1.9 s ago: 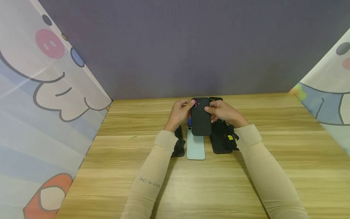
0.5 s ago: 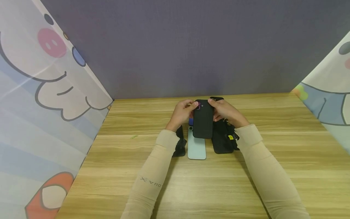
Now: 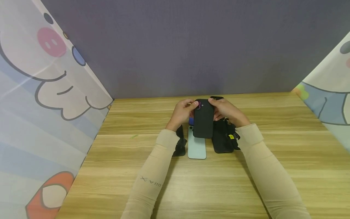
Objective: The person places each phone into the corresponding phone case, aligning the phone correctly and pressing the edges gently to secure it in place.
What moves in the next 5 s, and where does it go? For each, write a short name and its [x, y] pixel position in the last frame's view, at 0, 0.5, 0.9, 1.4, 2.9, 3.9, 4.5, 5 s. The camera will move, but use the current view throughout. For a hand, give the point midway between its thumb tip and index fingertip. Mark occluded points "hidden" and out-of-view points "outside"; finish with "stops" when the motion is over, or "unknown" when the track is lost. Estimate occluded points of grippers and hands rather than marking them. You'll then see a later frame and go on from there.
pink phone in a black case: [203, 119] [204, 119] [204, 119] [204, 119] [201, 114] [202, 112] [204, 109] [204, 109]
right hand: [210, 106] [210, 107] [209, 106] [209, 106] [208, 114] [208, 111] [209, 108] [209, 107]

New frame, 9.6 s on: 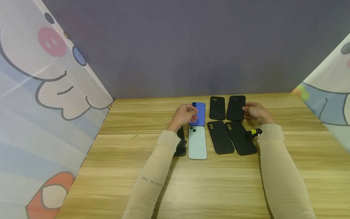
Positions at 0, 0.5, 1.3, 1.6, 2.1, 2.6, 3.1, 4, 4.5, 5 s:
blue phone: [199, 114] [199, 114] [199, 114] [199, 114] [199, 114] [199, 114] [198, 114] [199, 112] [196, 112] [190, 107]
black phone case: [220, 137] [220, 137] [220, 137] [220, 137] [220, 137] [220, 137] [220, 138] [220, 137] [217, 134] [217, 129]
left hand: [198, 112] [198, 112] [195, 116] [195, 121] [196, 122] [199, 121] [201, 119] [199, 120] [192, 116] [188, 116]
right hand: [247, 105] [242, 106] [237, 103] [230, 103] [221, 120] [219, 130] [218, 124] [216, 128] [217, 122] [221, 114]

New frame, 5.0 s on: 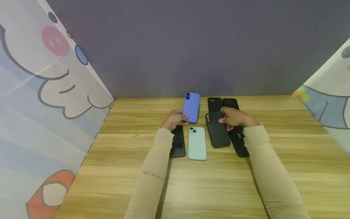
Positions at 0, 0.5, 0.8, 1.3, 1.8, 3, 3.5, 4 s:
blue phone: [191, 108] [190, 106] [189, 106] [190, 106] [195, 103] [200, 103] [201, 103] [203, 105]
black phone case: [218, 130] [218, 124] [218, 120] [218, 113] [218, 108] [218, 103] stops
left hand: [189, 116] [188, 115] [188, 115] [188, 115] [193, 112] [199, 112] [199, 111] [203, 114]
right hand: [222, 115] [225, 109] [226, 105] [225, 103] [228, 99] [228, 91] [227, 92] [225, 93]

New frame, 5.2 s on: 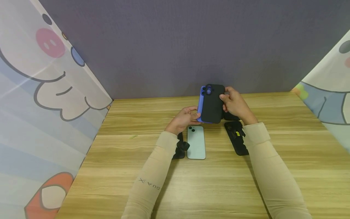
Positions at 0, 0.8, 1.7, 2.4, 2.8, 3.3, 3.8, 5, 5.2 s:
blue phone: [202, 105] [209, 105] [212, 105] [211, 106] [210, 106] [211, 105] [206, 102] stops
black phone case: [213, 104] [211, 105] [213, 105] [211, 106] [211, 106] [212, 105] [206, 102] stops
left hand: [203, 114] [205, 114] [210, 113] [209, 116] [209, 117] [210, 116] [204, 113] stops
right hand: [222, 92] [220, 94] [221, 94] [220, 94] [220, 94] [219, 95] [212, 112] stops

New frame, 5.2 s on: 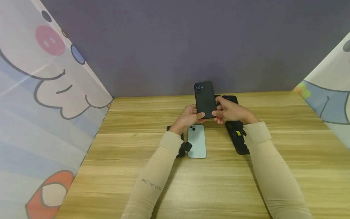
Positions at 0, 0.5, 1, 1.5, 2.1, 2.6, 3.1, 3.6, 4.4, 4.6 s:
blue phone: [206, 100] [210, 103] [211, 102] [210, 102] [210, 102] [211, 103] [214, 105] [216, 110] [211, 120] [211, 120]
black phone case: [206, 100] [210, 103] [211, 102] [210, 102] [210, 102] [211, 103] [214, 105] [216, 110] [211, 120] [211, 120]
left hand: [206, 111] [209, 114] [209, 118] [207, 117] [207, 118] [208, 118] [209, 121] [210, 127] [203, 105] [203, 105]
right hand: [214, 109] [217, 105] [217, 104] [216, 104] [217, 105] [218, 105] [222, 100] [225, 94] [215, 103] [215, 104]

